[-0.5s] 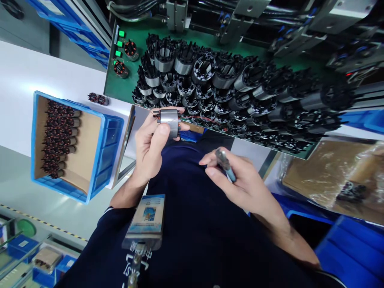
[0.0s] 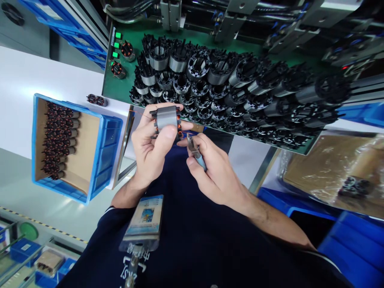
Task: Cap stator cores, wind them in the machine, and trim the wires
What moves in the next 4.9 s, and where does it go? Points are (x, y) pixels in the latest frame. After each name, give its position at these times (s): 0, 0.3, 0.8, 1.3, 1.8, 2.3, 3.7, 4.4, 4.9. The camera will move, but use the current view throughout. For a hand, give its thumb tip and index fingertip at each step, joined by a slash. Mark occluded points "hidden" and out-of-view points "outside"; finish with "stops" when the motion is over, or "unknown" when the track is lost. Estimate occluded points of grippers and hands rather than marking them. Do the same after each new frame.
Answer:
blue-handled wire cutters: (194, 150) (190, 149) (194, 148) (186, 137) (183, 143) (191, 143) (250, 135) (239, 119) (280, 126)
copper-wound stator: (167, 122) (170, 123) (173, 125) (158, 134) (62, 174) (56, 171) hidden hidden hidden
copper-wound stator: (118, 70) (118, 70) (118, 70) (118, 70) (118, 70) (118, 70) (162, 131) (170, 125) (168, 126)
right hand: (188, 157)/(179, 152) (182, 160)/(177, 157) (186, 157)/(179, 159) (185, 145)/(181, 146) (183, 150)/(181, 150) (188, 151)/(187, 150) (184, 140)/(180, 129) (203, 144)/(209, 147) (218, 151)/(217, 153)

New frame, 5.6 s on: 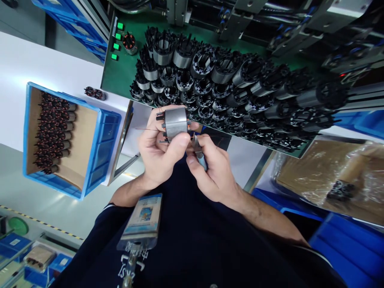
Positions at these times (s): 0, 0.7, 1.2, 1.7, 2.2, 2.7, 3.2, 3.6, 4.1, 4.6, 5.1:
blue-handled wire cutters: (198, 150) (186, 133) (189, 139) (187, 139) (201, 140) (215, 127) (259, 111) (275, 114) (232, 149) (193, 147) (184, 134)
copper-wound stator: (175, 125) (147, 133) (58, 175) (37, 164) hidden hidden hidden hidden hidden hidden hidden
copper-wound stator: (130, 42) (130, 42) (130, 42) (130, 42) (130, 42) (122, 81) (162, 131) (154, 121) (156, 113) (167, 122) (167, 124)
left hand: (186, 134)/(180, 131) (150, 132)/(150, 137) (65, 169)/(62, 172) (63, 155)/(41, 155) (132, 62)/(130, 49) (136, 95)/(122, 91) (185, 147)/(169, 135) (169, 146)/(154, 139) (161, 128)/(165, 120) (175, 137)/(170, 132) (176, 122)/(166, 131)
right hand: (187, 157)/(183, 154) (183, 141)/(180, 138) (185, 145)/(184, 139) (182, 146)/(181, 140) (195, 146)/(191, 138) (194, 133)/(193, 131) (175, 136)/(179, 135) (216, 156)/(225, 159) (202, 154)/(195, 146) (183, 156)/(178, 152) (183, 145)/(178, 144)

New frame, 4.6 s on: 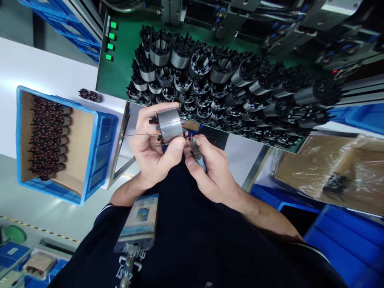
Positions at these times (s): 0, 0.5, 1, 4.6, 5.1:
blue-handled wire cutters: (196, 150) (184, 135) (190, 138) hidden hidden
copper-wound stator: (170, 126) (167, 125) (100, 144) hidden hidden
left hand: (180, 142)/(172, 136) (175, 124)/(166, 132) (104, 146)/(103, 151) (369, 184)/(379, 176) outside
right hand: (186, 159)/(180, 155) (183, 146)/(178, 144) (185, 144)/(183, 139) outside outside

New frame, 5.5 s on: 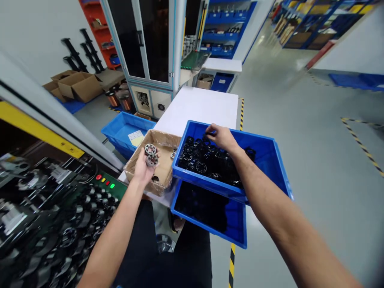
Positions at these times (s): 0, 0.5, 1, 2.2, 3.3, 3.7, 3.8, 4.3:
steel stator core: (161, 170) (101, 278) outside (113, 270) (107, 263) (104, 268) (104, 266) (112, 258)
steel stator core: hidden outside outside outside (109, 286) outside outside (112, 284)
black plastic end cap: (210, 133) (117, 281) outside (116, 268) (113, 260) (111, 266) (111, 264) (117, 256)
black plastic end cap: hidden hidden outside (144, 285) (123, 279) (122, 284) (123, 282) (125, 280)
right hand: (207, 135)/(205, 132) (133, 264)/(118, 281) outside outside/(138, 277) outside/(122, 272) outside/(122, 275) outside/(122, 272) outside/(118, 276)

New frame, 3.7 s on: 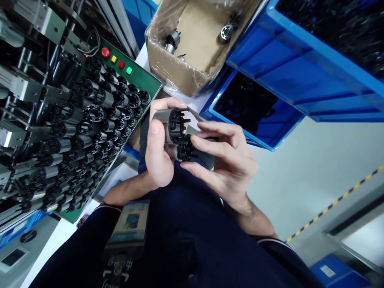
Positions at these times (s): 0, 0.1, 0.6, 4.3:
left hand: (159, 111)/(185, 111) (149, 111)/(180, 112) (146, 109)/(173, 112) unknown
right hand: (180, 165)/(193, 138) (178, 166)/(188, 137) (176, 162)/(173, 142) (195, 170)/(210, 145)

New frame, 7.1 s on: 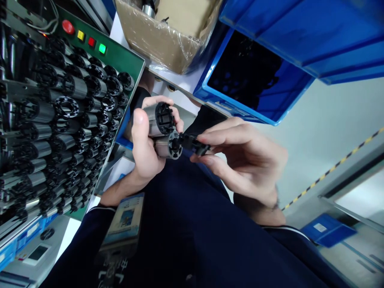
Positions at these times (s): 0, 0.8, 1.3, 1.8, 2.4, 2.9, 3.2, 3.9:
steel stator core: (157, 120) (165, 123) (167, 125) (196, 106) (174, 26) outside stops
black plastic end cap: (165, 118) (170, 123) (173, 124) hidden hidden hidden hidden hidden
black plastic end cap: (196, 146) (177, 148) (176, 149) hidden hidden hidden hidden hidden
steel stator core: outside outside outside outside outside outside outside (168, 73)
steel stator core: hidden hidden hidden outside outside outside outside (168, 122)
left hand: (134, 99)/(171, 107) (148, 103)/(178, 112) (156, 105)/(183, 113) (227, 77)/(219, 81) unknown
right hand: (193, 161)/(195, 142) (175, 162)/(178, 139) (170, 163)/(174, 144) (206, 121)/(182, 29) outside outside outside unknown

